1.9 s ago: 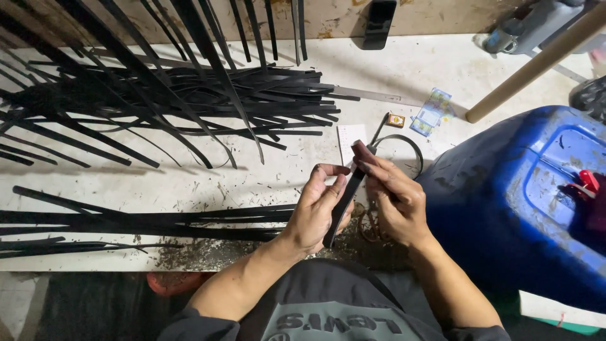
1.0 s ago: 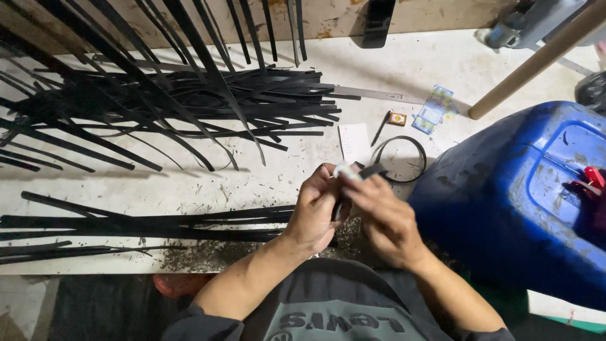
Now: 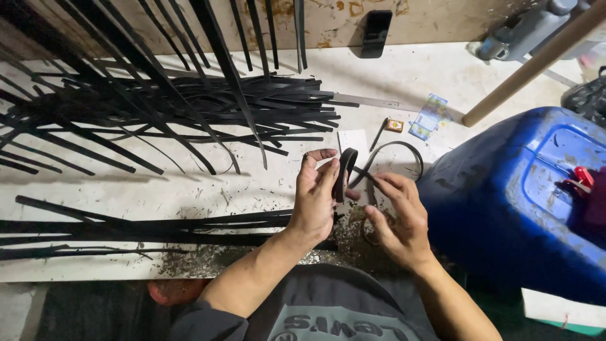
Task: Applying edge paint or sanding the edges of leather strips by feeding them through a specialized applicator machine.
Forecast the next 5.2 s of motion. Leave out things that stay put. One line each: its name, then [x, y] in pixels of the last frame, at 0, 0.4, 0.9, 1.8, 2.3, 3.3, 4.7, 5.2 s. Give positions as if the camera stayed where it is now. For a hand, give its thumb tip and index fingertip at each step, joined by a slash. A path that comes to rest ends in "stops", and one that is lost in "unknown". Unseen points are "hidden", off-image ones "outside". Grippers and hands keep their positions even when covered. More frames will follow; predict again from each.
black leather strip: [354, 167] [371, 178] [473, 214] outside outside outside outside outside
left hand: [340, 160]/[337, 152] [355, 175]/[361, 163] [466, 213]/[477, 217] outside outside outside outside outside
right hand: [368, 206]/[373, 179] [376, 202]/[384, 198] [485, 212]/[492, 219] outside outside outside outside outside

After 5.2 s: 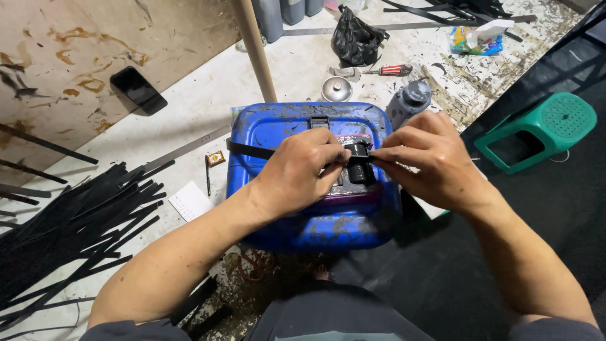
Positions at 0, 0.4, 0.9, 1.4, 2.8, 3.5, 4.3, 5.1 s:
right hand: [375, 156]/[379, 159] [388, 157]/[394, 158] [377, 158]/[381, 161] [368, 157]/[373, 158] [365, 157]/[371, 160] [387, 159]/[395, 162] [395, 158]/[405, 162] [383, 159]/[391, 163]

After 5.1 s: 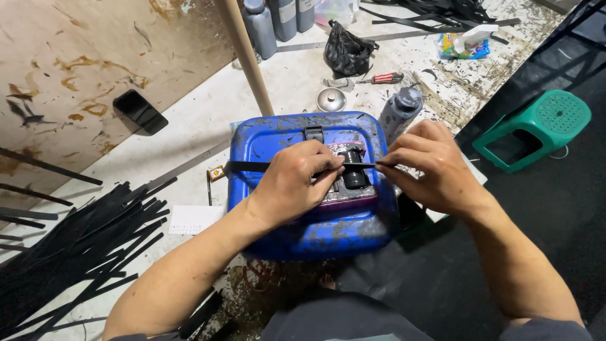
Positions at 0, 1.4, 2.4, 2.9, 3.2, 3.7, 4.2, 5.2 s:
right hand: [377, 165]/[385, 168] [357, 166]/[365, 167] [363, 165]/[367, 165] [366, 165]/[374, 166] [385, 164]/[395, 166] [390, 166]/[402, 167] [391, 165]/[403, 166] [373, 164]/[381, 166]

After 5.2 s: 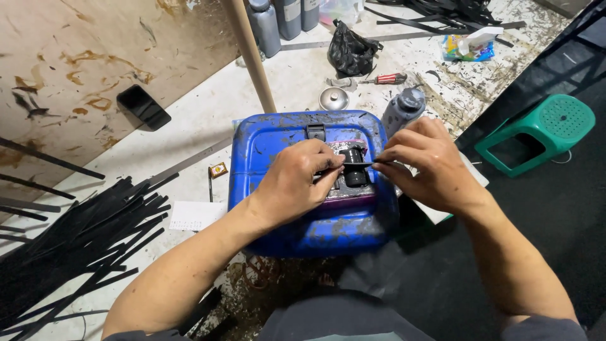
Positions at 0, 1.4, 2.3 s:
black leather strip: [362, 165] [403, 163] [353, 304]
left hand: [338, 166]/[341, 167] [367, 162]/[390, 132] [335, 301]/[333, 315]
right hand: [374, 163]/[382, 164] [418, 162]/[430, 162] [373, 330]/[379, 336]

